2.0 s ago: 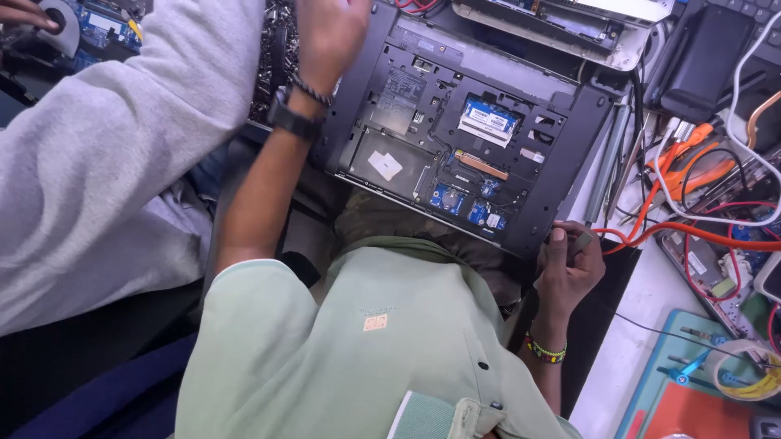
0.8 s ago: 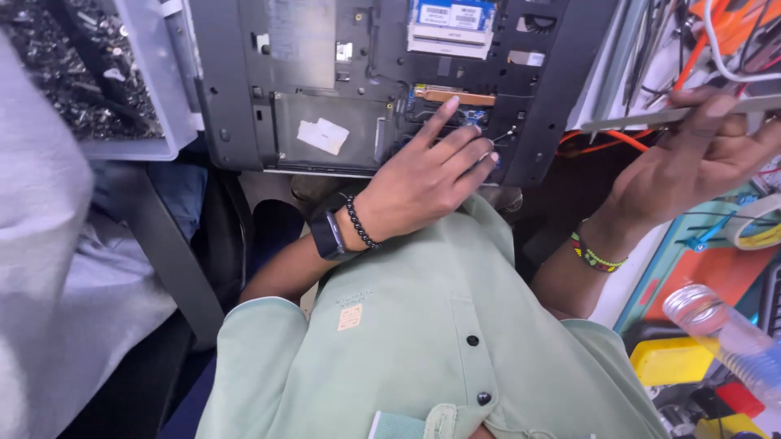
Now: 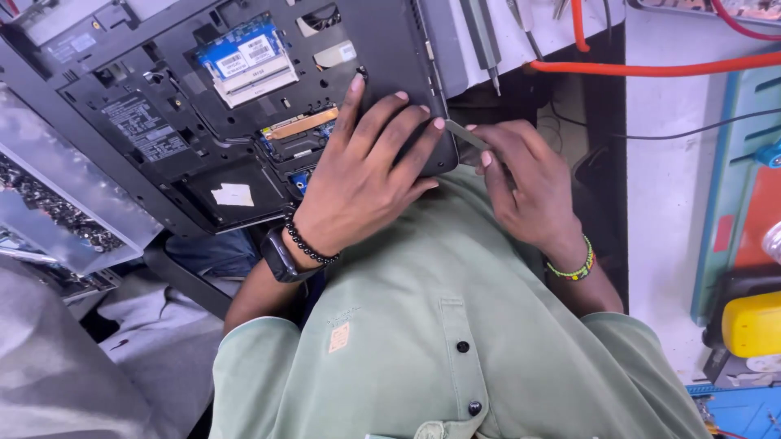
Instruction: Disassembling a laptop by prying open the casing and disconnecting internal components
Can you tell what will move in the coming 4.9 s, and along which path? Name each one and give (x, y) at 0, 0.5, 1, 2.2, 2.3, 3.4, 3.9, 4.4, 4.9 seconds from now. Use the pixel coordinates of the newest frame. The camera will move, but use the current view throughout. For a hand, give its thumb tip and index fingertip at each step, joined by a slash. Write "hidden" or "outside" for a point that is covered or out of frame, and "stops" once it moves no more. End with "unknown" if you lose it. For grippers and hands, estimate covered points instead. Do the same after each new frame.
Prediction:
flat metal pry tool: (473, 139) (471, 106) (468, 115) (511, 71) (528, 60) (542, 76) (545, 70) (538, 6) outside
left hand: (439, 182)/(438, 122) (465, 184)/(435, 74) (460, 186)/(437, 84) (447, 120)/(461, 66) (446, 125)/(442, 90) (394, 56)/(425, 53) (436, 66)/outside outside outside
right hand: (492, 150)/(474, 133) (501, 119)/(480, 96) (498, 124)/(478, 115) (510, 100)/(485, 98) (527, 87)/(495, 94) (533, 66)/(568, 54) (534, 60)/(570, 40) outside outside

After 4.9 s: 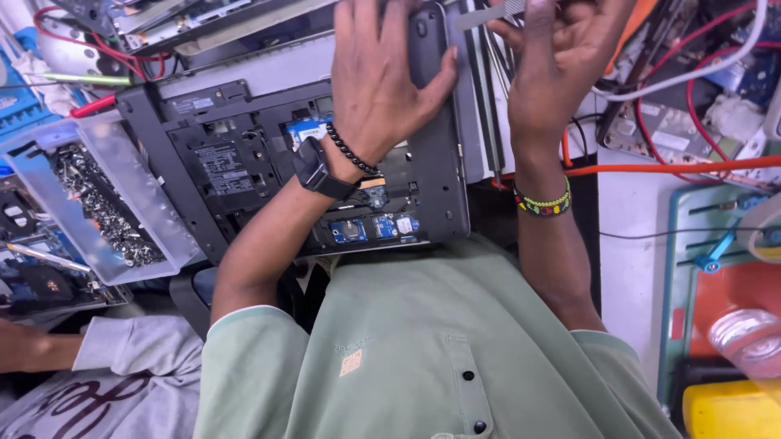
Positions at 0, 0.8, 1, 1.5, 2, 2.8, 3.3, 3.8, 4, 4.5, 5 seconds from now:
flat metal pry tool: (512, 9) outside outside (539, 10) (516, 53) (466, 35) (467, 40) (468, 53) (467, 116) (422, 151) (429, 143)
left hand: (451, 43)/(417, 4) (392, 86)/(357, 86) (387, 87)/(353, 86) (401, 80)/(355, 78) (401, 82)/(353, 81) (401, 79)/(352, 77) (406, 80)/(355, 79) (291, 83)/(286, 97) (262, 160)/(257, 157) (259, 204)/(252, 194) (243, 207)/(256, 205)
right hand: outside outside outside outside/(564, 0) (510, 46)/(532, 66) (505, 70)/(467, 35) (497, 64)/(472, 52) (481, 70)/(473, 52) (471, 131)/(474, 95) (418, 165)/(435, 150) (416, 157)/(442, 153)

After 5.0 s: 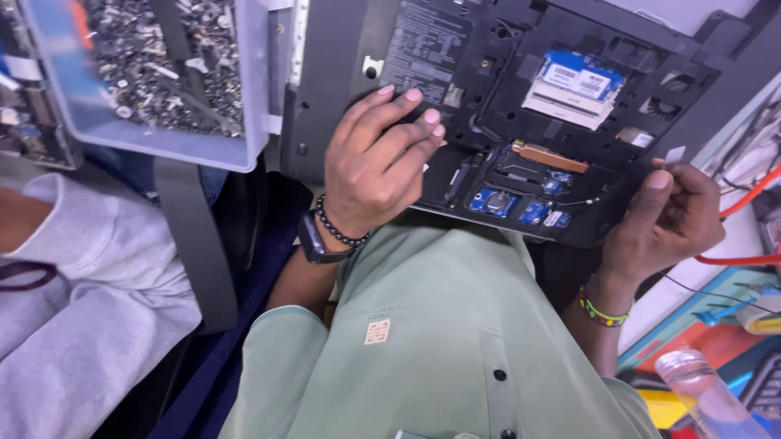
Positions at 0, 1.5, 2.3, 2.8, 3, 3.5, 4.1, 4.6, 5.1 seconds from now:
flat metal pry tool: (672, 160) (686, 187) (643, 118) (520, 79) (506, 71) (488, 65) (418, 68) (391, 122) (526, 145)
left hand: (429, 132)/(436, 135) (430, 128)/(430, 139) (429, 125)/(431, 144) (424, 129)/(434, 136) (427, 127)/(433, 131) (426, 122)/(429, 125) (418, 174)/(425, 173) (339, 206)/(342, 188) (360, 157)/(358, 147)
right hand: (665, 171)/(657, 170) (673, 202)/(686, 198) (644, 144)/(654, 127) (570, 117)/(542, 83) (551, 111)/(528, 80) (531, 108)/(511, 74) (461, 118)/(442, 69) (435, 162)/(408, 126) (538, 178)/(535, 162)

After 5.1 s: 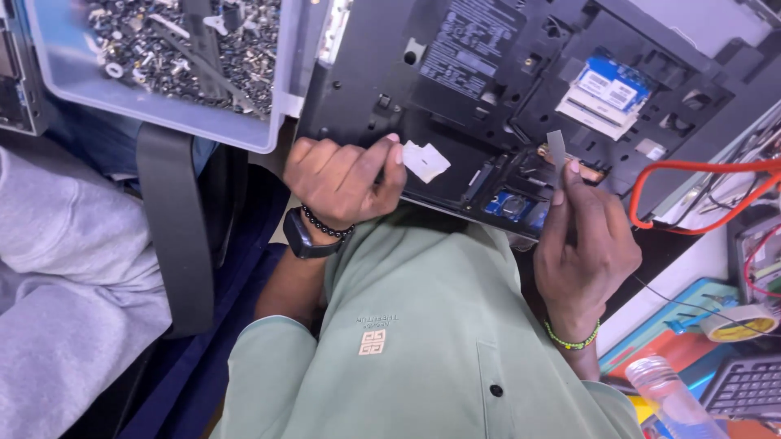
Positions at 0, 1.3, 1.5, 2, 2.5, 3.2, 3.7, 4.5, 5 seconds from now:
flat metal pry tool: (558, 154) (522, 216) (530, 212) (617, 204) (633, 193) (705, 179) (729, 183) (565, 238) (539, 249)
left hand: (395, 149)/(389, 140) (390, 153)/(386, 141) (389, 154)/(385, 143) (387, 150)/(380, 143) (384, 151)/(379, 143) (373, 164)/(367, 162) (379, 150)/(373, 152) (576, 232)/(582, 222) (552, 220)/(558, 211)
right hand: (566, 188)/(565, 171) (537, 242)/(531, 229) (541, 233)/(537, 220) (628, 226)/(628, 214) (644, 212)/(649, 206) (710, 198)/(716, 197) (726, 201)/(731, 199) (669, 305)/(666, 289) (688, 172)/(731, 163)

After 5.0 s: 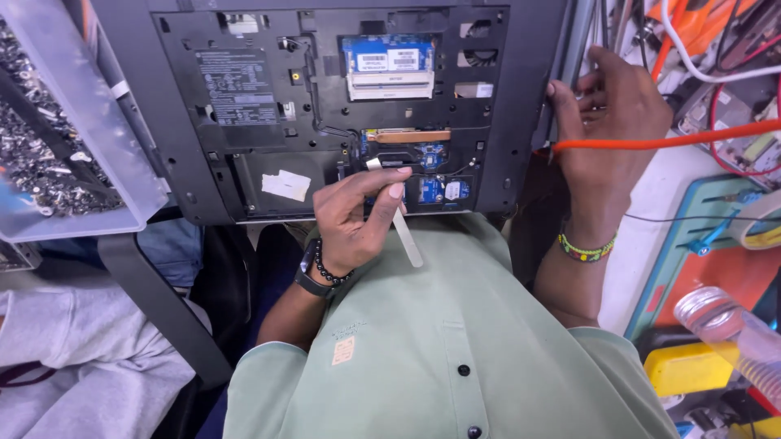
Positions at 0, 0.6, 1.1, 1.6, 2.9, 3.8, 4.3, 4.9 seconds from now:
flat metal pry tool: (398, 217) (398, 220) (397, 219) (397, 215) (398, 208) (405, 218) (409, 221) (349, 230)
dark grey electric screwdriver: (574, 55) (622, 83) (651, 86) (585, 131) (545, 115) (589, 173) (569, 189) (514, 182)
orange cable: (665, 143) (665, 143) (664, 177) (589, 200) (561, 186) (589, 239) (568, 242) (529, 235)
left hand: (397, 186)/(402, 175) (400, 191)/(405, 178) (400, 191)/(405, 180) (402, 195)/(410, 184) (405, 197)/(418, 180) (408, 192)/(417, 179) (412, 192)/(418, 182) (349, 204)/(355, 194)
right hand: (555, 78)/(590, 50) (618, 107)/(611, 77) (641, 108)/(635, 77) (581, 145)/(615, 113) (582, 139)/(610, 102) (616, 189)/(649, 158) (573, 192)/(600, 169) (544, 191)/(569, 168)

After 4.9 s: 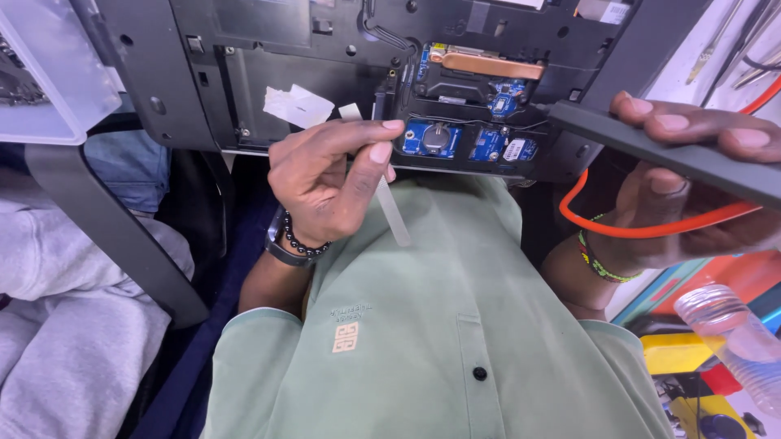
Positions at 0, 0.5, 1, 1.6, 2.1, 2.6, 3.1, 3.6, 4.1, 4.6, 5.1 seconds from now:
flat metal pry tool: (379, 180) (393, 171) (364, 193) (297, 178) (339, 216) hidden hidden hidden hidden hidden hidden
dark grey electric screwdriver: (677, 155) (673, 170) (647, 230) (626, 232) (613, 222) (576, 199) (570, 260) (590, 255) (607, 225) (591, 210) (582, 207)
orange cable: (653, 232) (650, 244) (621, 286) (602, 286) (589, 278) (556, 273) (543, 284) (566, 284) (586, 284) (565, 270) (563, 274)
left hand: (385, 145)/(394, 132) (396, 131)/(408, 115) (367, 149)/(377, 134) (283, 141)/(288, 120) (343, 188)/(350, 169) (410, 184)/(428, 172) (490, 186)/(435, 195) (493, 183)/(497, 180) (495, 181)/(499, 165) (490, 182)/(498, 168) (481, 185)/(495, 165)
right hand: (670, 170)/(730, 144) (672, 183)/(730, 159) (626, 243)/(679, 221) (609, 234)/(655, 221) (606, 228)/(663, 221) (603, 242)/(602, 198) (539, 255)/(586, 250) (574, 269)/(614, 251) (647, 268)/(643, 220) (609, 241)/(638, 243) (616, 248)/(634, 243)

